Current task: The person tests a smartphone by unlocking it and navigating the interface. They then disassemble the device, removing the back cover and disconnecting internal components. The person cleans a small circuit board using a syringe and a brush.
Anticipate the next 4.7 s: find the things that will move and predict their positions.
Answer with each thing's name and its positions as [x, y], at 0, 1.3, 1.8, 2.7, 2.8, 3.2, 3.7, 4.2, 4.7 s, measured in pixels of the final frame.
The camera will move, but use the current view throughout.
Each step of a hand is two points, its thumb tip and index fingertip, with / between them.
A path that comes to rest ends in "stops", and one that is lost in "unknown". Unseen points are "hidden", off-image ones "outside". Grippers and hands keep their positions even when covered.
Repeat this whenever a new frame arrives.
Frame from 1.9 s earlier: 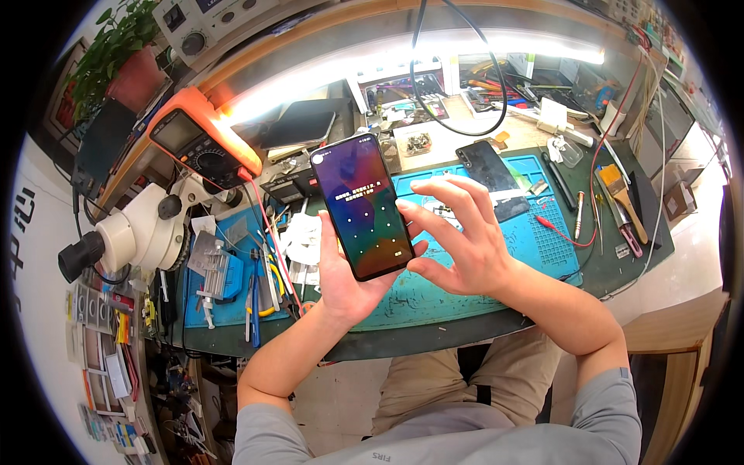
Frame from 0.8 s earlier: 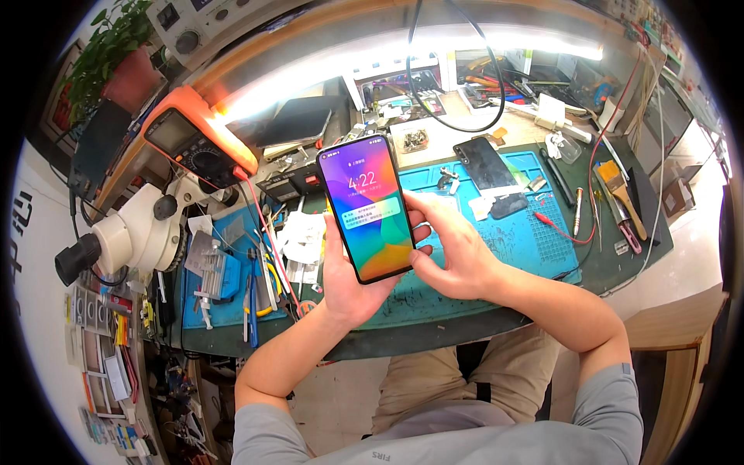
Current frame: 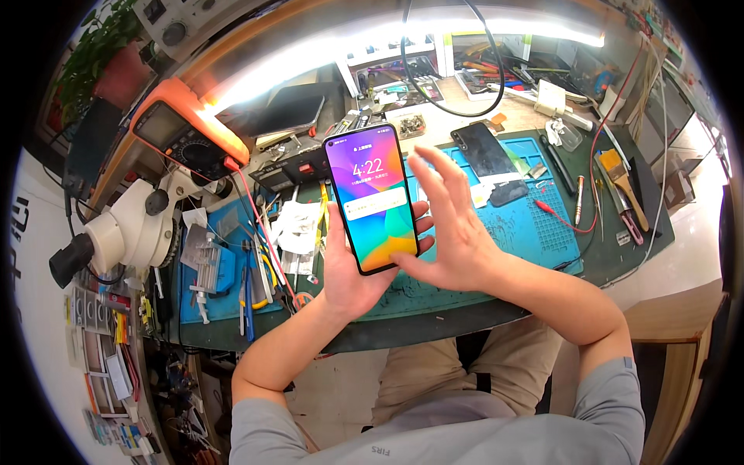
right hand: [405, 245]/[410, 157] [412, 232]/[425, 151] [420, 223]/[422, 153] [421, 224]/[421, 154] [421, 224]/[421, 155] [417, 226]/[421, 156] [408, 239]/[415, 160] [394, 262]/[372, 220] [393, 265]/[376, 222]

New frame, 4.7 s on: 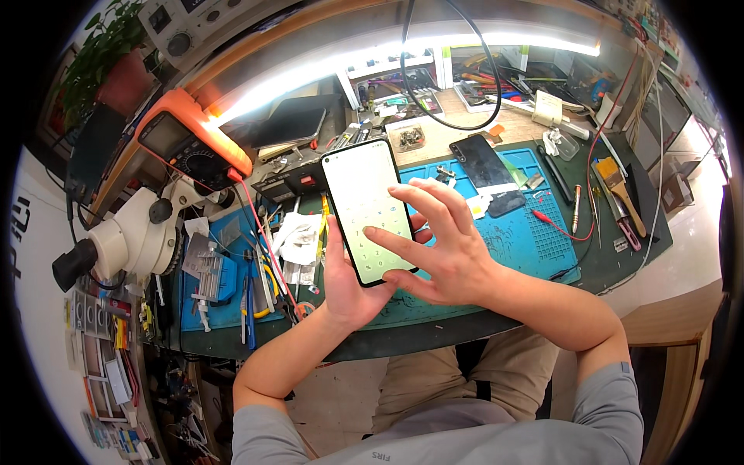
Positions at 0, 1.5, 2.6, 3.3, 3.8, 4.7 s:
smartphone with no back cover: [370, 213] [383, 220] hidden [390, 224] [406, 232] [358, 206]
right hand: [393, 276]/[377, 234] [402, 237]/[405, 175] [401, 240]/[403, 177] [403, 231]/[405, 178] [398, 254]/[393, 190] [404, 264]/[398, 214]

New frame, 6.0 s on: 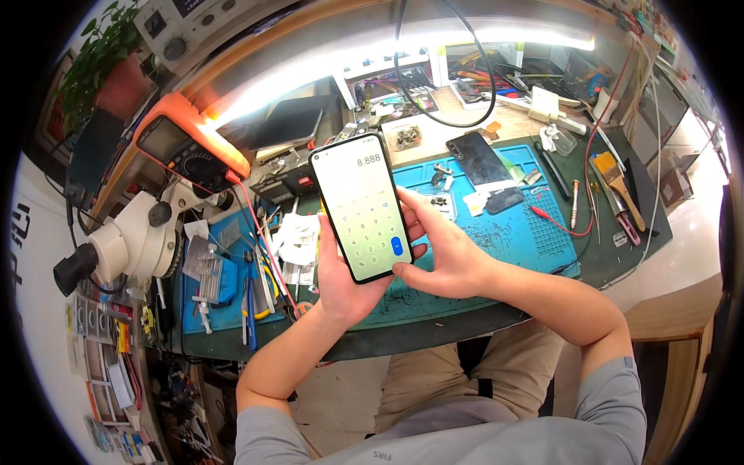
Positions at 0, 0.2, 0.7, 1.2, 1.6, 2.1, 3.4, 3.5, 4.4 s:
smartphone with no back cover: [360, 209] [361, 209] [362, 209] [362, 209] [385, 218] [373, 214] [363, 211] [360, 209] [356, 208]
left hand: [315, 211]/[388, 190] [313, 212]/[389, 191] [317, 212]/[387, 192] [316, 210]/[391, 191] [334, 215]/[400, 199] [324, 213]/[397, 193] [317, 212]/[395, 193] [312, 209]/[391, 190] [308, 211]/[384, 189]
right hand: [401, 266]/[392, 186] [403, 266]/[393, 186] [404, 270]/[395, 186] [404, 256]/[400, 174] [411, 221]/[438, 145] [417, 214]/[401, 182] [411, 250]/[393, 184] [413, 243]/[395, 181] [418, 244]/[393, 184]

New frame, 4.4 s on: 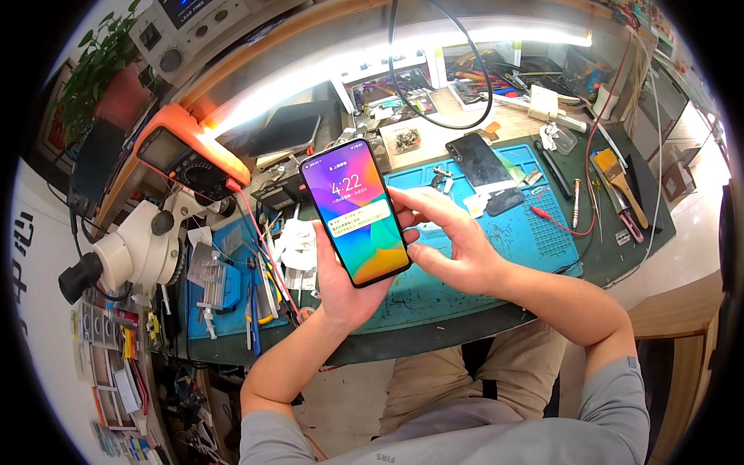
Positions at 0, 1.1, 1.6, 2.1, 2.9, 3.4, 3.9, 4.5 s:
smartphone with no back cover: [356, 214] [412, 228] [361, 229] stops
left hand: [308, 218]/[383, 194] [433, 286]/[400, 208] [330, 243]/[392, 209] [305, 223]/[381, 201] [301, 225]/[387, 205] [306, 222]/[386, 206] [303, 224]/[384, 207] [306, 221]/[389, 209]
right hand: [417, 248]/[390, 189] [435, 217]/[406, 204] [425, 233]/[388, 208] [416, 240]/[384, 204] stops

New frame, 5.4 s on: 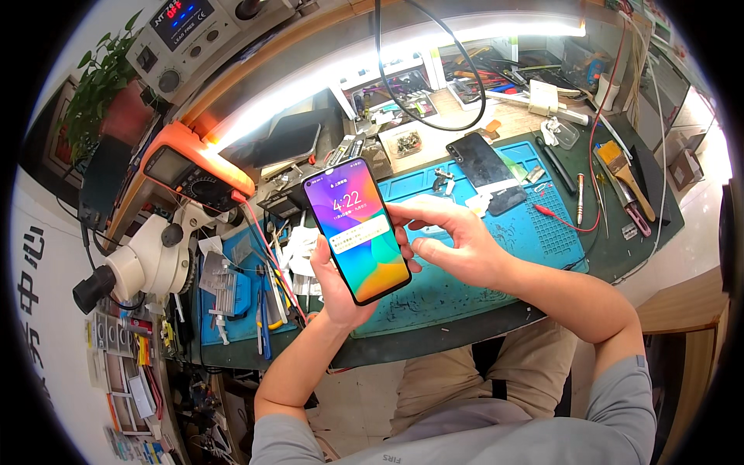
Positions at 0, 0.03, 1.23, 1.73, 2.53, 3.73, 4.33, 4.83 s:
smartphone with no back cover: [357, 232] [357, 232] hidden [357, 232] [355, 231] [365, 232] [367, 240] [457, 274]
right hand: [420, 244]/[386, 208] [420, 244]/[386, 208] [420, 243]/[385, 207] [420, 243]/[386, 207] [416, 247]/[387, 208] [396, 277]/[373, 226] [393, 267]/[389, 201] [458, 256]/[445, 247]

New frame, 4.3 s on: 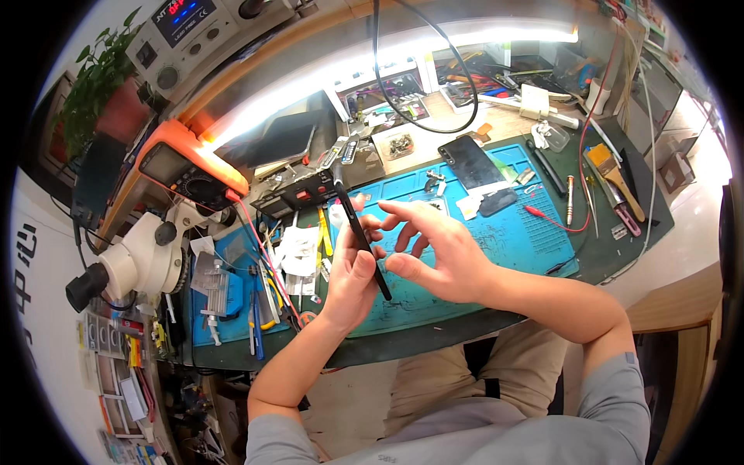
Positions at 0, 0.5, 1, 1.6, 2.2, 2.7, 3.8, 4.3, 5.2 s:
smartphone with no back cover: [362, 238] [450, 273] [461, 283] [454, 285] [455, 285] [458, 286] [453, 284] stops
left hand: [352, 249]/[368, 206] [333, 227]/[329, 193] [388, 241]/[374, 203] [411, 262]/[416, 231] [431, 276]/[454, 239] [436, 281]/[470, 247] [430, 281]/[467, 245] stops
right hand: [387, 264]/[383, 200] [451, 254]/[438, 246] [467, 267]/[466, 256] [459, 275]/[458, 269] [482, 269]/[480, 261] [479, 273]/[482, 266] stops

